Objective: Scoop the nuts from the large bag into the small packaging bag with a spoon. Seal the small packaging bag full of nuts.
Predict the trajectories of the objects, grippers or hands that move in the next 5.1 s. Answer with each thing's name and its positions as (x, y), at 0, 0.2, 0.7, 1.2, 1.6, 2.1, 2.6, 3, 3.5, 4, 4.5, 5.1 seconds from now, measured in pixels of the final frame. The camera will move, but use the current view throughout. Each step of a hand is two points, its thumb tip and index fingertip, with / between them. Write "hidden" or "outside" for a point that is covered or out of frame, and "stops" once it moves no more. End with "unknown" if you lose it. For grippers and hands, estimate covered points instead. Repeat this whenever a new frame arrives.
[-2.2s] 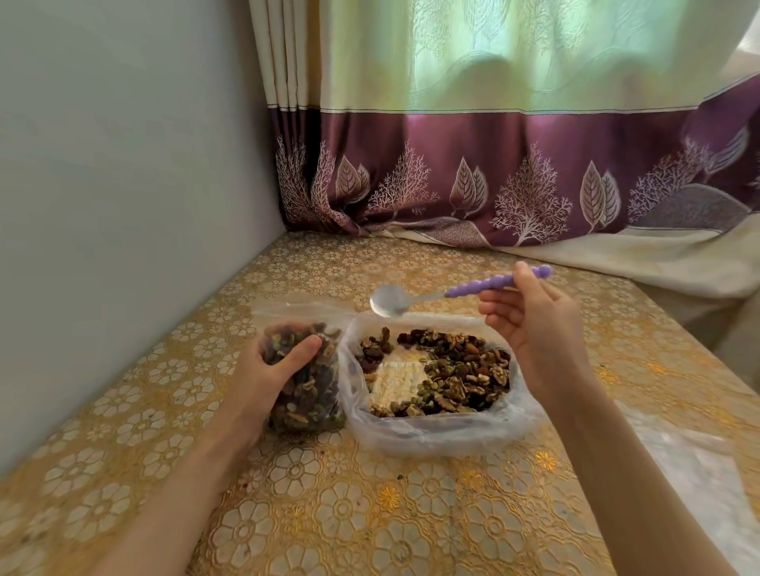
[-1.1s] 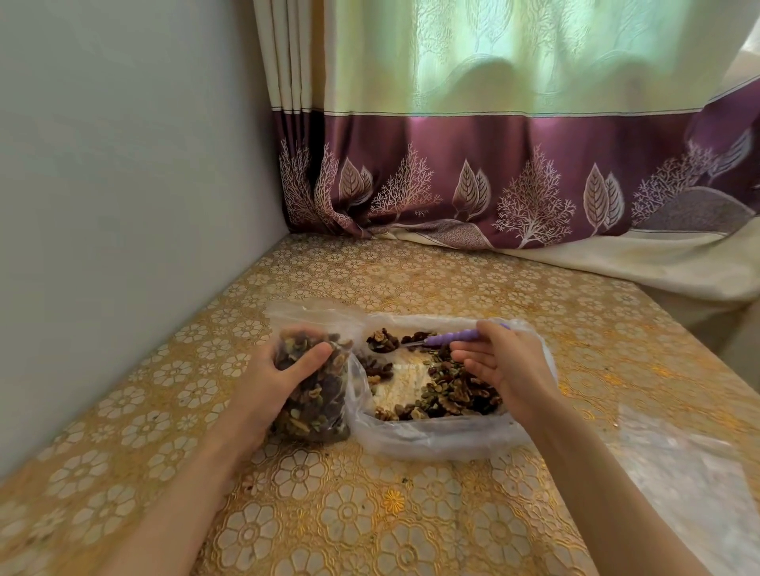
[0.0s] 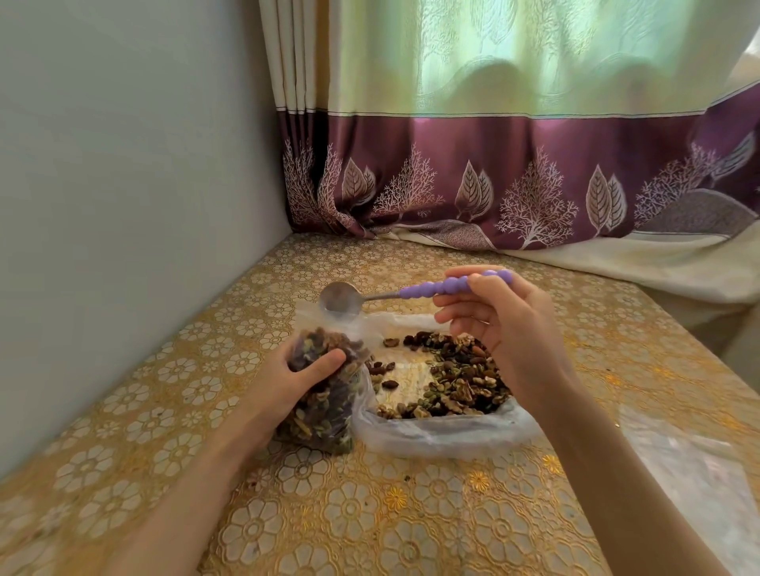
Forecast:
metal spoon with purple handle: (416, 290) (446, 271) (493, 379) (561, 409) stops
small clear zip bag full of nuts: (323, 385) (324, 382) (328, 379) (362, 423) (408, 444) (433, 455) (443, 443) (442, 461) (444, 462) stops
left hand: (344, 360)/(342, 343) (352, 354)/(341, 335) (353, 349)/(352, 327) (389, 444)/(383, 397) (429, 504)/(421, 431) (451, 465)/(453, 404) (418, 389)/(436, 388) (405, 383)/(417, 386) (400, 382)/(413, 382) (405, 383)/(419, 390) (416, 394)/(420, 399) (422, 392)/(428, 394)
right hand: (466, 281)/(444, 278) (501, 269)/(478, 269) (526, 360)/(504, 374) (433, 419)/(428, 399) (422, 497)/(415, 425) (450, 469)/(435, 409) (485, 390)/(458, 397) (486, 387)/(471, 391) (495, 387)/(487, 402) (491, 405)/(476, 405) (483, 397)/(483, 407) (480, 393)/(473, 407)

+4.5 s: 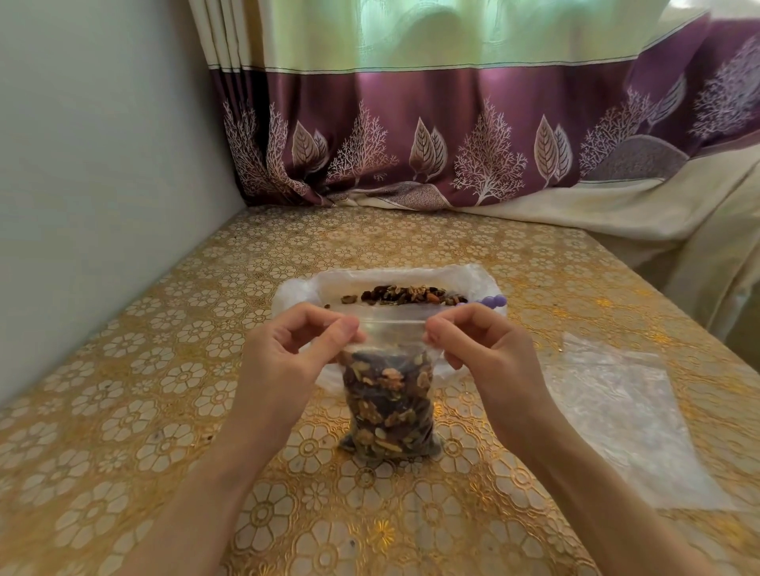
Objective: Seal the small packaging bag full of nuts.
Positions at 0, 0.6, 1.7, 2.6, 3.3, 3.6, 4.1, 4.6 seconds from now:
small clear zip bag full of nuts: (389, 388) (389, 392) (388, 396) (389, 404) (387, 391) (388, 392) (368, 323) (555, 225)
left hand: (356, 324)/(362, 330) (362, 323)/(370, 326) (386, 339)/(392, 335) (398, 341)/(404, 334) (349, 324)/(338, 329) (384, 378)/(380, 333) (338, 305)/(366, 309) (303, 335)/(277, 293)
right hand: (424, 324)/(424, 333) (421, 321)/(413, 333) (400, 337)/(396, 342) (393, 343)/(390, 345) (433, 324)/(436, 328) (446, 317)/(433, 323) (362, 388)/(394, 297) (525, 256)/(578, 228)

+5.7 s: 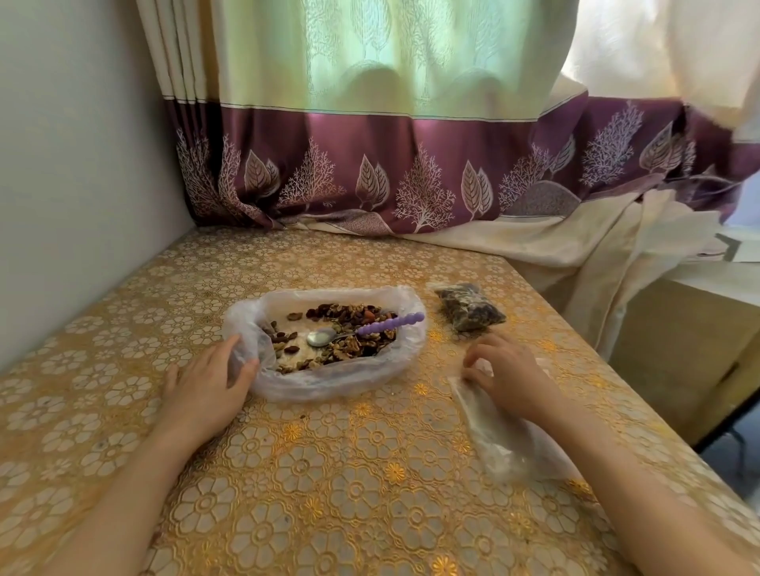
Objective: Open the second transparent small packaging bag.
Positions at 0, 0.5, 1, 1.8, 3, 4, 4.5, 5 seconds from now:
small clear zip bag: (511, 425) (357, 369) (253, 345) (259, 353) (266, 354) (285, 345) (274, 338) (267, 345)
left hand: (256, 355)/(238, 329) (270, 318)/(276, 307) (230, 318)/(197, 287) (326, 366)/(324, 374) (318, 367)/(308, 390) (265, 320)/(280, 312) (246, 325)/(255, 326) (228, 315)/(248, 334)
right hand: (457, 366)/(459, 364) (413, 306)/(414, 318) (322, 352)/(311, 361) (314, 355)/(323, 373) (311, 354)/(317, 382) (367, 335)/(357, 333) (349, 339)/(359, 341) (326, 353)/(327, 320)

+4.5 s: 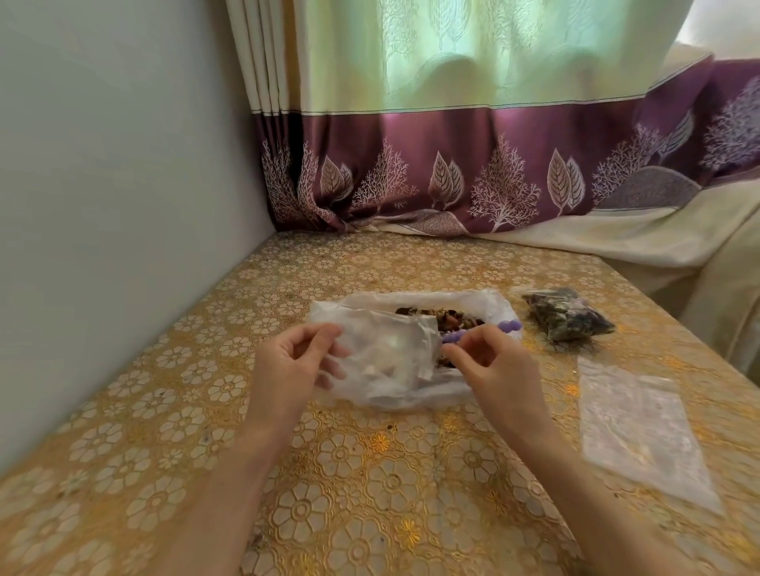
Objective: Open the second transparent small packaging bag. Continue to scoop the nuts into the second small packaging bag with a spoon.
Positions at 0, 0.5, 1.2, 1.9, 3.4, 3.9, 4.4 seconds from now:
metal spoon with purple handle: (456, 336) (456, 336) (456, 336) (456, 336) (478, 326) (471, 323) (464, 321)
small clear zip bag: (380, 349) (377, 357) (379, 354) (390, 361) (360, 357) (358, 355) (352, 349)
left hand: (337, 330)/(343, 331) (319, 319)/(336, 338) (319, 313)/(307, 301) (418, 395)/(399, 326) (394, 358)/(366, 315) (391, 359)/(362, 314) (387, 356)/(357, 312)
right hand: (439, 347)/(450, 350) (418, 363)/(419, 327) (427, 361)/(424, 326) (418, 357)/(421, 324) (501, 316)/(492, 323) (494, 304)/(483, 320) (482, 316)/(468, 319)

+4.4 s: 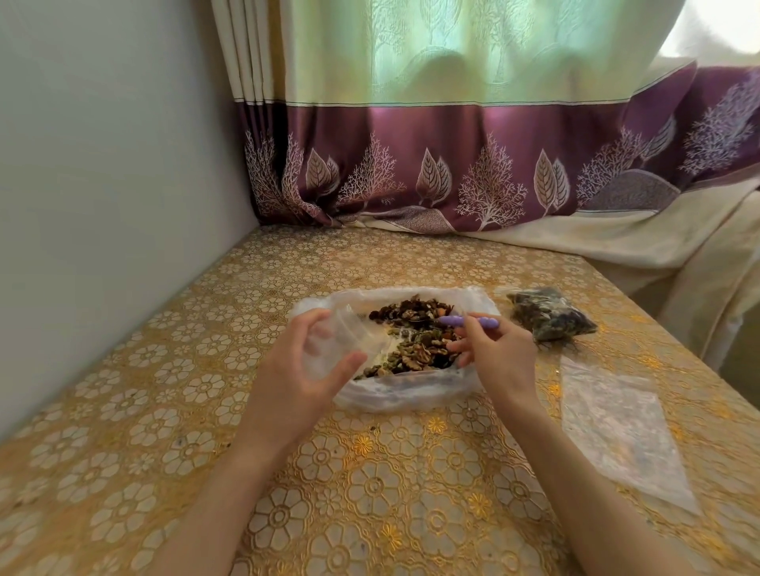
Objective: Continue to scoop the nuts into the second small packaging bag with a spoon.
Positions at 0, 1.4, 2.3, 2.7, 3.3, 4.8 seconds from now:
metal spoon with purple handle: (450, 321) (441, 293) (459, 332) (456, 326) (399, 320) (492, 336)
small clear zip bag: (335, 349) (295, 346) (313, 345) (316, 347) (311, 350) (304, 338)
left hand: (371, 358)/(340, 311) (326, 324)/(296, 296) (339, 330)/(304, 296) (344, 333)/(317, 303) (345, 337)/(312, 306) (324, 309)/(312, 283)
right hand: (468, 316)/(454, 319) (487, 288)/(465, 295) (485, 318)/(474, 326) (485, 316)/(472, 320) (439, 318)/(425, 309) (520, 314)/(504, 334)

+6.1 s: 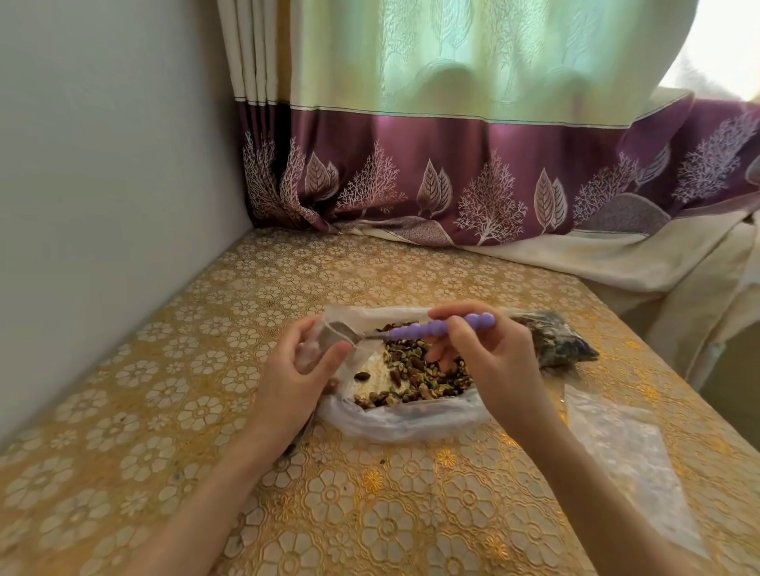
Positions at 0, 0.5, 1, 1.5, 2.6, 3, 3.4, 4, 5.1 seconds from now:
metal spoon with purple handle: (406, 333) (468, 370) (478, 363) (472, 357) (440, 325) (467, 348) (460, 378) (459, 354) (414, 346)
left hand: (352, 349)/(329, 313) (350, 350)/(323, 317) (354, 359)/(336, 326) (353, 359)/(336, 328) (347, 355)/(325, 317) (349, 357)/(326, 320) (346, 359)/(325, 320) (347, 358)/(326, 321) (357, 370)/(332, 330)
right hand: (449, 319)/(431, 317) (509, 346)/(490, 370) (516, 340)/(493, 363) (506, 348)/(483, 356) (495, 328)/(464, 331) (518, 333)/(488, 349) (500, 348)/(476, 379) (483, 339)/(462, 352) (459, 354)/(439, 337)

